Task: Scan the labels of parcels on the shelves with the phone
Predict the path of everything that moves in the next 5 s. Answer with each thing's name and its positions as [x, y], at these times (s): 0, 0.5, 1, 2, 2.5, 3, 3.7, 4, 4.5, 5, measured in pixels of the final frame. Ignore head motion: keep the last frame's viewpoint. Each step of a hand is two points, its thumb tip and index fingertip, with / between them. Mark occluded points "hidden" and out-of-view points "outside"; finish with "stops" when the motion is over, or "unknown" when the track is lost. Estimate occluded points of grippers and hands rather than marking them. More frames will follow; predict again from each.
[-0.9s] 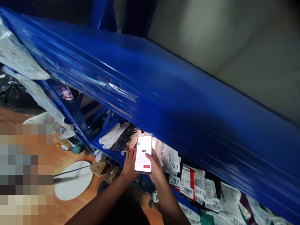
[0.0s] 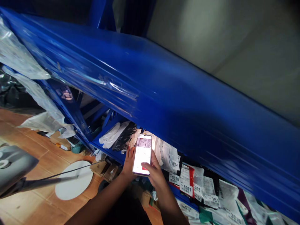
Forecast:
smartphone with lit screen: [142, 154] [142, 154] [146, 159] [165, 169] [163, 168] [163, 170] [164, 173] [161, 172] [140, 164] [140, 158]
left hand: [143, 161]/[143, 150] [143, 161]/[144, 150] [140, 158]/[143, 149] [145, 163]/[144, 155] [144, 164]/[145, 151] [141, 152]/[144, 148] [136, 147]/[136, 144] [141, 151]/[137, 151] [134, 150]/[136, 144] [137, 150]/[137, 142]
right hand: [142, 163]/[146, 146] [142, 163]/[146, 146] [147, 174]/[149, 150] [164, 180]/[169, 159] [163, 179]/[167, 157] [165, 181]/[168, 160] [164, 184]/[166, 162] [162, 184]/[164, 162] [146, 162]/[145, 153] [145, 155]/[144, 149]

